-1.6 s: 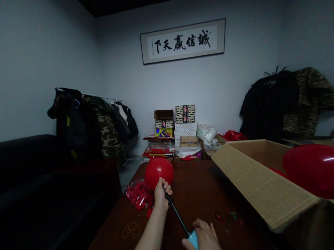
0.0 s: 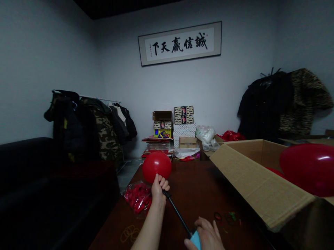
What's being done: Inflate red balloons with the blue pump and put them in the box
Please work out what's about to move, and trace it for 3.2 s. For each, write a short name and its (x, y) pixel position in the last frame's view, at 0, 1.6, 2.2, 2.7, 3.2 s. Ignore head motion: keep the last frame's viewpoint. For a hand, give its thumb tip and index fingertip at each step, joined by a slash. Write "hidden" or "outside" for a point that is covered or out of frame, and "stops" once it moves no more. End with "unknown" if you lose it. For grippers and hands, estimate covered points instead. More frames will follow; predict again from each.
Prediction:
small round red balloon: (157, 167) (157, 167) (175, 172) (155, 168) (158, 174)
blue hand pump: (195, 239) (194, 238) (185, 219) (190, 236) (191, 241)
left hand: (159, 172)/(159, 181) (164, 172)/(164, 181) (171, 179)/(173, 189) (160, 173)/(161, 182) (163, 175)/(164, 185)
right hand: (187, 239)/(193, 232) (188, 238)/(192, 233) (180, 218)/(185, 212) (187, 238)/(190, 227) (188, 238)/(191, 232)

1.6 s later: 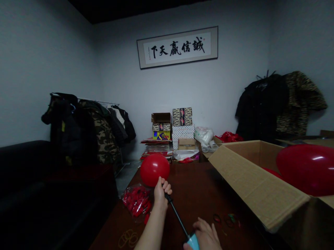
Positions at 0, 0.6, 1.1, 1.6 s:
small round red balloon: (155, 169) (173, 173) (153, 170) (157, 176)
blue hand pump: (193, 241) (183, 221) (188, 238) (189, 243)
left hand: (162, 174)/(162, 183) (169, 181)/(171, 191) (158, 175)/(159, 184) (161, 178)/(162, 187)
right hand: (186, 241)/(191, 236) (179, 221)/(183, 214) (186, 241)/(188, 230) (187, 241)/(190, 235)

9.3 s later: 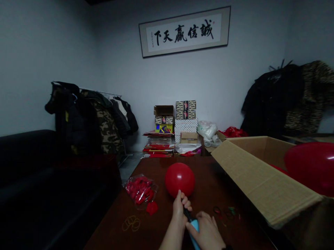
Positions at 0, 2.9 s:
small round red balloon: (180, 180) (170, 180)
blue hand pump: (194, 226) (201, 242)

